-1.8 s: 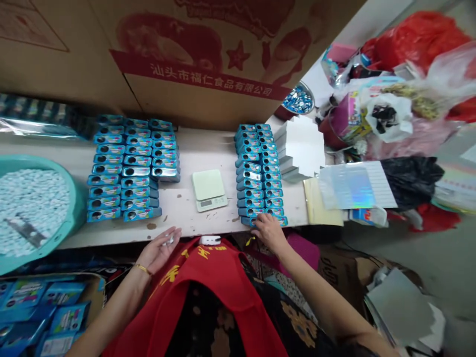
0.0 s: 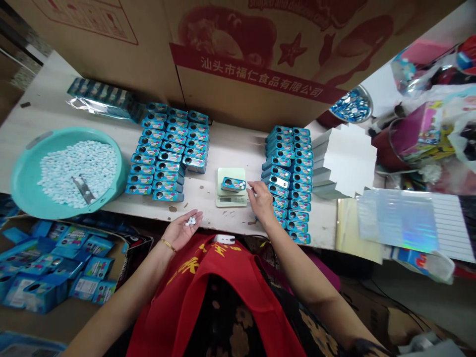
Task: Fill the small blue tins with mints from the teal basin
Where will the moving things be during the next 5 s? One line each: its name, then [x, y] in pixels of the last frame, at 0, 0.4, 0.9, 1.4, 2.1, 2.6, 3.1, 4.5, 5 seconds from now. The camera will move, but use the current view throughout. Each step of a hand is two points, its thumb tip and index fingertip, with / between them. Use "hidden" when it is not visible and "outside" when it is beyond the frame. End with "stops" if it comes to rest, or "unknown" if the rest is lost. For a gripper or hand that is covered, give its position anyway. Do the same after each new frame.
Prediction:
small blue tin: [234, 184] [234, 184] [234, 184] [220, 191] [225, 189] [226, 189] [234, 188] [235, 183] [235, 183]
handful of white mints: [191, 220] [206, 199] [225, 201] [203, 197] [210, 196] [213, 196] [216, 195] [205, 241] [202, 226]
left hand: [192, 216]/[195, 209] [208, 193]/[212, 190] [224, 192]/[229, 192] [201, 188]/[207, 186] [213, 187]/[215, 187] [219, 186]/[221, 186] [219, 185]/[222, 183] [212, 236]/[217, 226] [204, 219]/[208, 214]
right hand: [249, 189]/[246, 182] [241, 188]/[236, 188] [236, 195]/[231, 189] [227, 197]/[221, 185] [220, 203]/[211, 196] [224, 203]/[214, 196] [230, 200]/[220, 191] [214, 237]/[212, 233] [240, 200]/[247, 186]

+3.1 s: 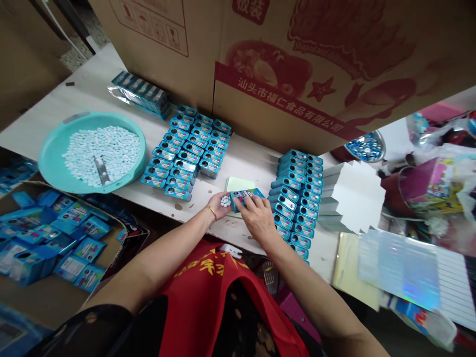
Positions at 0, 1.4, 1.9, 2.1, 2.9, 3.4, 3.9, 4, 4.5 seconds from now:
small blue tin: [247, 198] [246, 194] [246, 194] [241, 192] [242, 192] [246, 194] [246, 194] [246, 194] [218, 185]
handful of white mints: [225, 201] [208, 244] [207, 228] [210, 207] [209, 201] [205, 233] [209, 239] [207, 238] [185, 234]
left hand: [230, 192]/[233, 191] [216, 240]/[222, 231] [210, 222]/[214, 218] [212, 198]/[216, 197] [212, 194]/[215, 192] [210, 227]/[215, 223] [214, 238]/[219, 231] [212, 237]/[217, 230] [190, 231]/[194, 223]
right hand: [241, 209]/[233, 198] [217, 242]/[215, 238] [249, 211]/[258, 199] [247, 200]/[248, 191] [247, 198]/[248, 190] [238, 231]/[233, 221] [236, 228]/[231, 218] [248, 212]/[249, 199] [221, 190]/[222, 180]

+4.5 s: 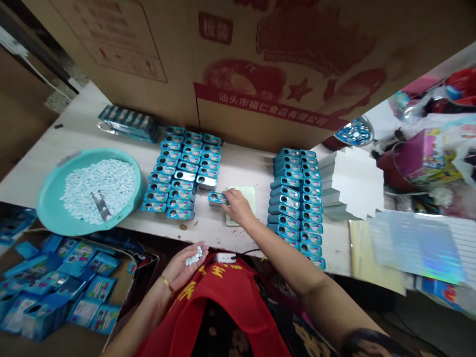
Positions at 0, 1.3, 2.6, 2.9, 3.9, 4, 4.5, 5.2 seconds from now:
small blue tin: [219, 199] [210, 191] stops
small blue tin: [286, 242] [246, 201] stops
handful of white mints: [194, 257] [205, 251] [217, 247] [225, 236] [194, 251] [194, 251] [205, 242] [209, 238]
left hand: [199, 252]/[202, 243] [209, 246]/[212, 236] [224, 241]/[227, 233] [229, 233]/[233, 223] [199, 245]/[201, 234] [198, 247]/[200, 236] [209, 230]/[210, 229] [212, 227]/[214, 227]
right hand: [222, 204]/[221, 194] [243, 204]/[240, 203] [222, 245]/[217, 238] [232, 235]/[226, 230] [277, 203]/[272, 201] [281, 205]/[276, 202] [268, 218]/[263, 215] [234, 215]/[230, 208]

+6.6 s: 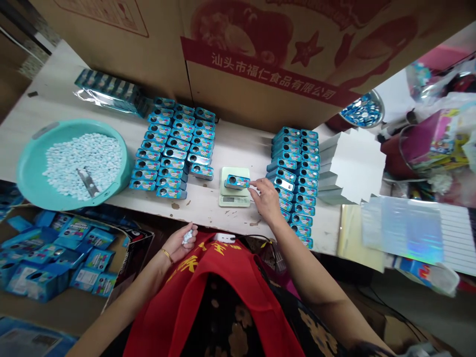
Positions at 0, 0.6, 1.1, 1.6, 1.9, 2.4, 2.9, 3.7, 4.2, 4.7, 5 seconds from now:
small blue tin: [238, 181] [233, 184] [198, 181] stops
small blue tin: [284, 215] [284, 215] [284, 215] [284, 215] [270, 209] [244, 189] [239, 183] stops
handful of white mints: [188, 236] [184, 236] [174, 240] [180, 232] [183, 232] [198, 228] [201, 229] [208, 223] [207, 219] [209, 229] [211, 231]
left hand: [193, 224]/[195, 227] [188, 224]/[191, 228] [177, 227]/[180, 230] [184, 222]/[186, 225] [190, 221]/[191, 223] [204, 217]/[204, 219] [204, 217]/[207, 218] [212, 213]/[217, 211] [211, 210]/[217, 207] [213, 215]/[220, 217] [215, 218]/[219, 221]
right hand: [251, 188]/[248, 183] [237, 188]/[235, 180] [202, 186]/[201, 182] [197, 183]/[195, 177] [260, 210]/[259, 204] [253, 196]/[247, 196] [212, 229]/[206, 220] [223, 218]/[216, 214] [237, 186]/[231, 182] [216, 231]/[209, 222] [217, 232]/[210, 227]

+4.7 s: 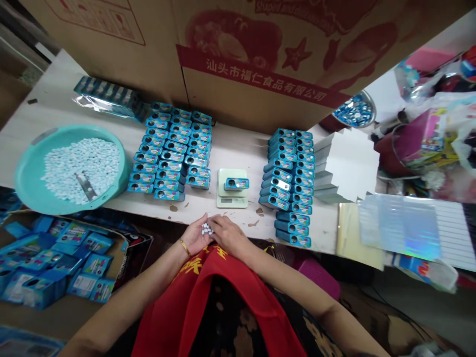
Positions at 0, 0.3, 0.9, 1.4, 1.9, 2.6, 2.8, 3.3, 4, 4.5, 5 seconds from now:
small blue tin: [237, 183] [237, 183] [237, 183] [237, 183] [237, 183] [237, 183] [237, 183] [234, 184] [191, 190] stops
small blue tin: [274, 202] [274, 202] [274, 202] [274, 202] [274, 202] [274, 202] [274, 202] [274, 202] [274, 202] [242, 188] [237, 185]
handful of white mints: [206, 229] [208, 231] [212, 205] [204, 218] [206, 223] [209, 231] [205, 230] [196, 229] [184, 228] [199, 223] hidden
left hand: [210, 215]/[217, 217] [212, 219]/[216, 221] [214, 194]/[222, 194] [208, 211]/[214, 207] [218, 237]/[224, 226] [211, 228]/[217, 219] [216, 232]/[222, 220] [206, 219]/[211, 211] [188, 223]/[191, 213] [204, 219]/[207, 212] [202, 211]/[214, 212]
right hand: [213, 232]/[207, 222] [214, 233]/[207, 228] [234, 184]/[228, 181] [248, 182]/[241, 180] [217, 237]/[210, 229] [229, 214]/[223, 210] [215, 234]/[209, 232] [236, 187]/[234, 176] [244, 198]/[244, 192] [250, 194]/[246, 192] [207, 231]/[199, 224]

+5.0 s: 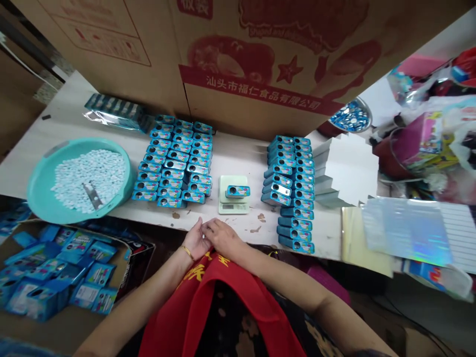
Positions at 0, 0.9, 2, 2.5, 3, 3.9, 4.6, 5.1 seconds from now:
handful of white mints: hidden hidden hidden [81, 182] [113, 197] [209, 230] [212, 217] [208, 227]
left hand: [205, 218]/[216, 218] [215, 194]/[227, 198] [124, 180]/[118, 176] [69, 180]/[79, 182] [109, 184]/[110, 190] [213, 219]/[219, 217] [211, 209]/[215, 208] [210, 221]/[214, 216]
right hand: [209, 237]/[202, 230] [228, 208]/[220, 203] [239, 220]/[237, 216] [243, 234]/[239, 231] [229, 226]/[224, 225] [217, 232]/[211, 229] [235, 190]/[229, 187] [242, 194]/[235, 190]

